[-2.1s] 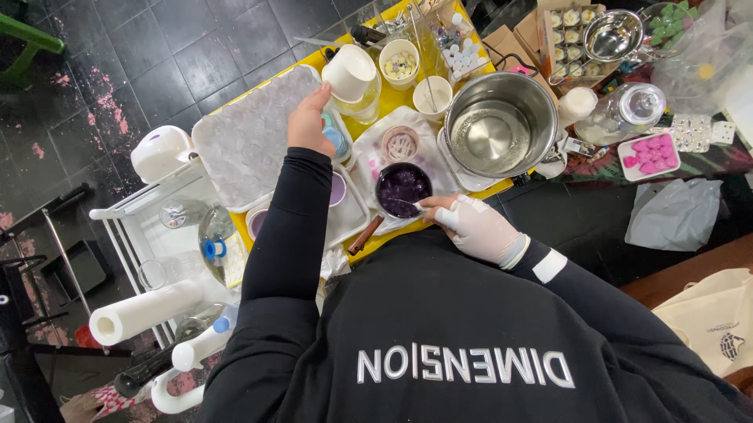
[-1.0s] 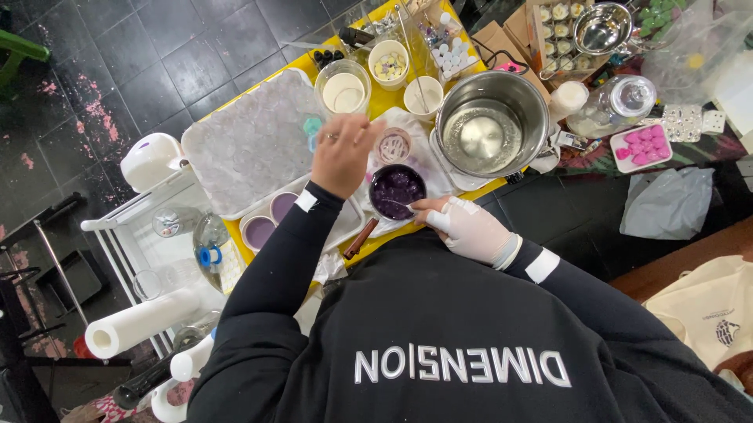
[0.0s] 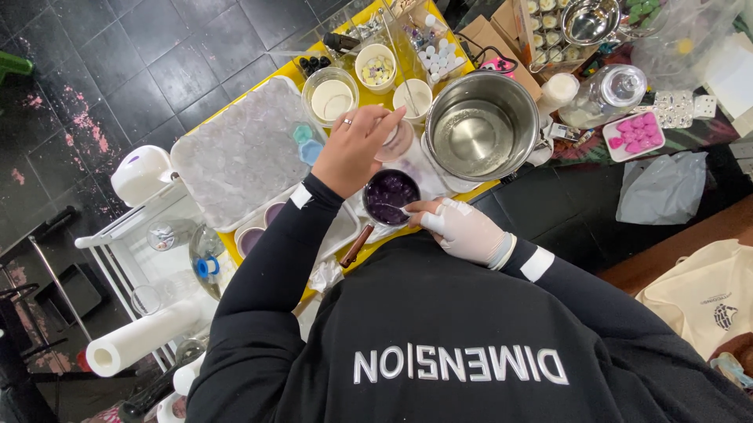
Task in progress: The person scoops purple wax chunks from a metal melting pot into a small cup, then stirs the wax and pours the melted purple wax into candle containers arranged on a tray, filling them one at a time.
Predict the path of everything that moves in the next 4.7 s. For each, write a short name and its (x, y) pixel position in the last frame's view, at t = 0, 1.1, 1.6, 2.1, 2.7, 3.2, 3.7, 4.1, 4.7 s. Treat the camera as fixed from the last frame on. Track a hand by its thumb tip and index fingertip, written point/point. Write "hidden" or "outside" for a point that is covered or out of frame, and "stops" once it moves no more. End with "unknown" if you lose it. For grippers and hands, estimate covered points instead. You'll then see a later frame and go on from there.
pale pink silicone mold: (398, 139) (487, 107) (523, 101) (500, 111) (480, 111) (458, 127) (407, 154) (391, 178) (380, 135)
left hand: (374, 160)/(402, 112) (479, 130)/(491, 86) (513, 124)/(531, 62) (494, 124)/(513, 69) (474, 128)/(480, 79) (461, 140)/(453, 92) (373, 123)/(404, 119) (398, 214)/(382, 140) (388, 155)/(364, 121)
right hand: (435, 232)/(414, 223) (417, 224)/(404, 217) (428, 225)/(408, 221) (429, 229)/(414, 219) (428, 229)/(414, 222) (424, 230)/(414, 225) (421, 232)/(406, 219) (426, 229)/(415, 226) (435, 227)/(422, 223)

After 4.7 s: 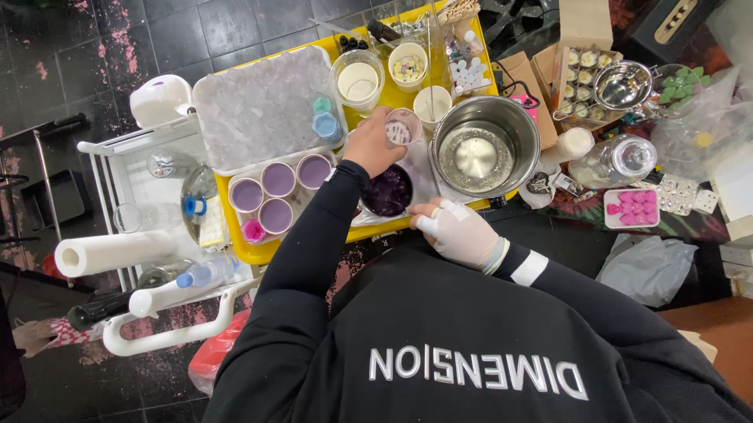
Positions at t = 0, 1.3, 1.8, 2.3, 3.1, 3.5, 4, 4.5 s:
pale pink silicone mold: (401, 128) (386, 142) stops
small melting pot with wooden handle: (386, 192) (379, 192) (370, 193) (405, 184) (479, 159) stops
white-handled metal spatula: (409, 211) (390, 209) (395, 197) (430, 202) (519, 177) (505, 164) (533, 163) (496, 154)
left hand: (403, 150)/(389, 110) (353, 218)/(346, 211) (343, 220)/(329, 220) (364, 217)/(344, 211) (430, 176)/(413, 167) (423, 172)/(410, 159) (424, 174)/(411, 165) (425, 175)/(417, 164)
right hand: (428, 232)/(416, 225) (409, 220)/(392, 213) (409, 209)/(401, 201) (454, 217)/(451, 215) (526, 187)/(531, 177) (510, 177)/(517, 169) (541, 170)/(546, 160) (510, 172)/(510, 168)

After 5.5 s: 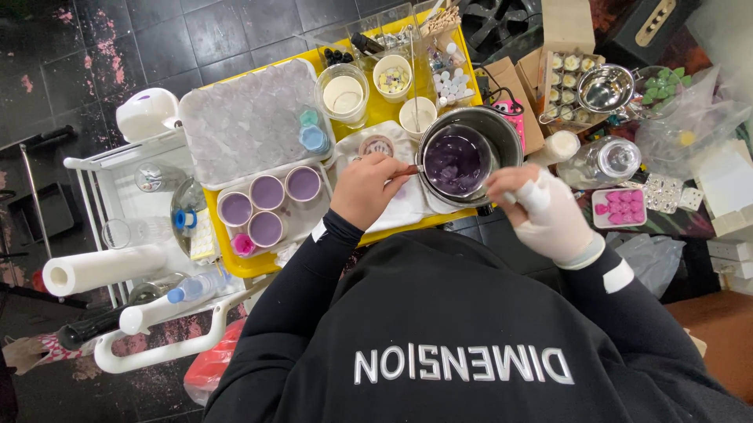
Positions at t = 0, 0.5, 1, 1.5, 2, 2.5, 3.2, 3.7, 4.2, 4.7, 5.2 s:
white-handled metal spatula: (492, 190) (492, 189) (508, 157) (521, 155) (518, 156) (511, 181) (508, 148) (532, 145) (523, 149) (497, 151) (474, 172)
left hand: (407, 178)/(405, 170) (405, 177)/(404, 169) (406, 179)/(406, 169) (407, 180)/(406, 169) (406, 179)/(403, 168) (402, 177)/(403, 166) (402, 177)/(402, 166) (403, 177)/(405, 166) (402, 178)/(402, 165) (399, 183)/(387, 147) (382, 189)/(342, 147)
right hand: (497, 197)/(496, 191) (495, 194)/(498, 189) (524, 163)/(533, 159) (550, 150)/(558, 143) (543, 171)/(555, 167) (551, 203)/(556, 210) (530, 137)/(547, 127) (557, 125)/(571, 113) (549, 130)/(560, 125) (510, 156)/(523, 139) (482, 188)/(489, 179)

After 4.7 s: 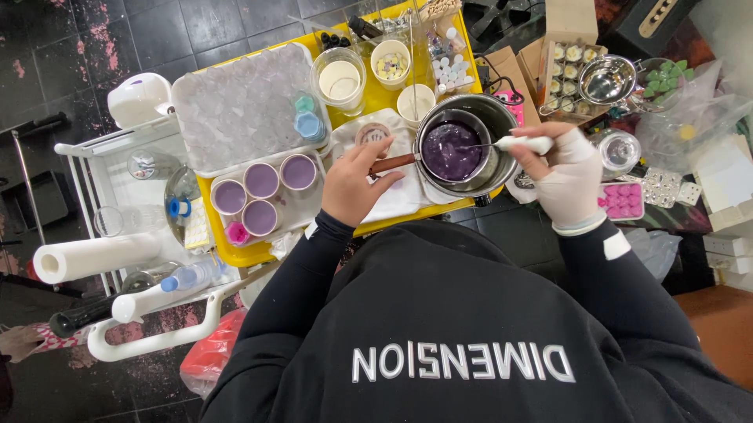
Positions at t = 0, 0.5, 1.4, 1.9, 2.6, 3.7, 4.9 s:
pale pink silicone mold: (373, 135) (373, 135) (374, 139) (361, 193) (329, 201) (360, 194) (365, 194)
white-handled metal spatula: (501, 143) (478, 165) (484, 175) (498, 153) (487, 140) (512, 137) (538, 147)
left hand: (401, 176)/(389, 138) (383, 182)/(343, 138) (384, 160)/(360, 125) (376, 206)/(349, 181) (359, 206)/(316, 183) (382, 205)/(349, 177) (383, 206)/(353, 178)
right hand: (515, 149)/(528, 132) (485, 181)/(492, 172) (481, 183)/(492, 169) (506, 158)/(515, 143) (502, 126)/(509, 118) (542, 134)/(549, 121) (591, 150)/(595, 131)

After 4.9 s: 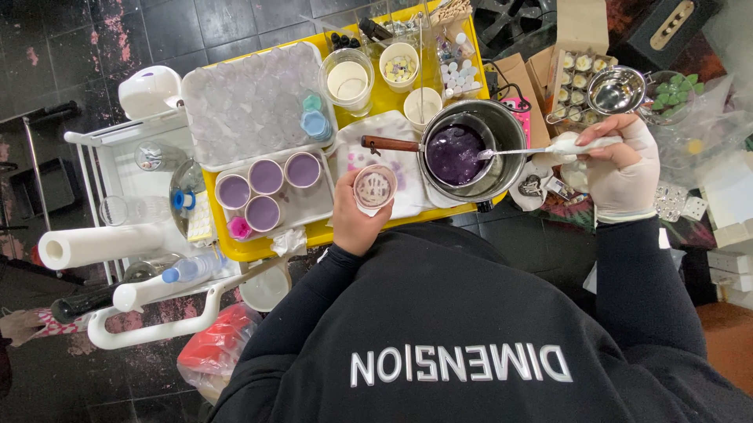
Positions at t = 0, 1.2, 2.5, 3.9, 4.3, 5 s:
pale pink silicone mold: (374, 188) (374, 187) (407, 188) (425, 179) stops
white-handled metal spatula: (548, 148) (556, 147) (542, 117) (473, 201) (441, 225) (479, 196)
left hand: (390, 202)/(361, 173) (388, 202)/(361, 172) (419, 211)/(392, 164) (448, 198)/(420, 147) (448, 192)/(414, 141) (440, 194)/(417, 152)
right hand: (601, 152)/(606, 133) (612, 153)/(623, 143) (627, 91)/(604, 98) (477, 256)/(496, 238) (451, 282)/(458, 263) (502, 242)/(525, 224)

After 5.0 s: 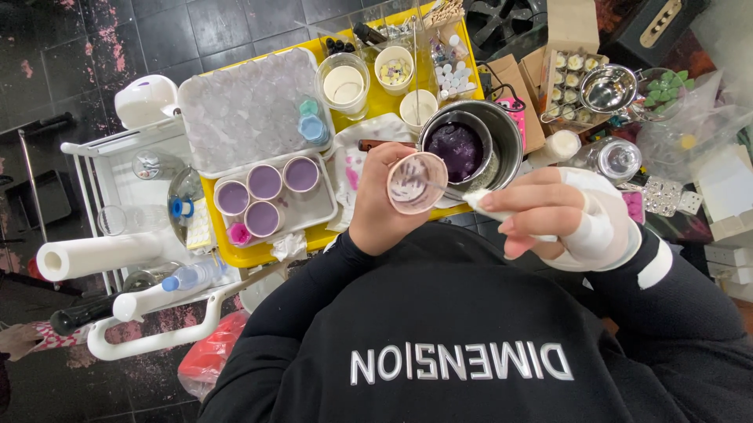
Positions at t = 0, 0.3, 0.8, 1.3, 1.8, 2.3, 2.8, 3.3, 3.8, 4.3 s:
pale pink silicone mold: (416, 183) (419, 184) (418, 177) (425, 187) (415, 198) (399, 190) (400, 177) (405, 172) (404, 165) (404, 163)
white-handled metal spatula: (471, 197) (467, 215) (455, 212) (473, 179) (466, 153) (460, 181) (469, 192) (493, 177) (509, 179) (501, 175)
left hand: (434, 196)/(409, 155) (437, 198)/(410, 154) (436, 176)/(398, 157) (435, 208)/(428, 156) (426, 221)/(412, 162) (425, 185)/(383, 158) (425, 180)/(383, 158) (428, 156)/(392, 162) (421, 154)/(392, 156) (422, 158)/(397, 153)
right hand: (495, 242)/(516, 223) (474, 261)/(487, 246) (462, 243)/(475, 231) (498, 218)/(505, 199) (494, 126)/(499, 126) (520, 165)/(517, 165) (491, 218)/(504, 210) (535, 180)/(547, 170) (547, 189)/(559, 187) (543, 178)/(551, 174)

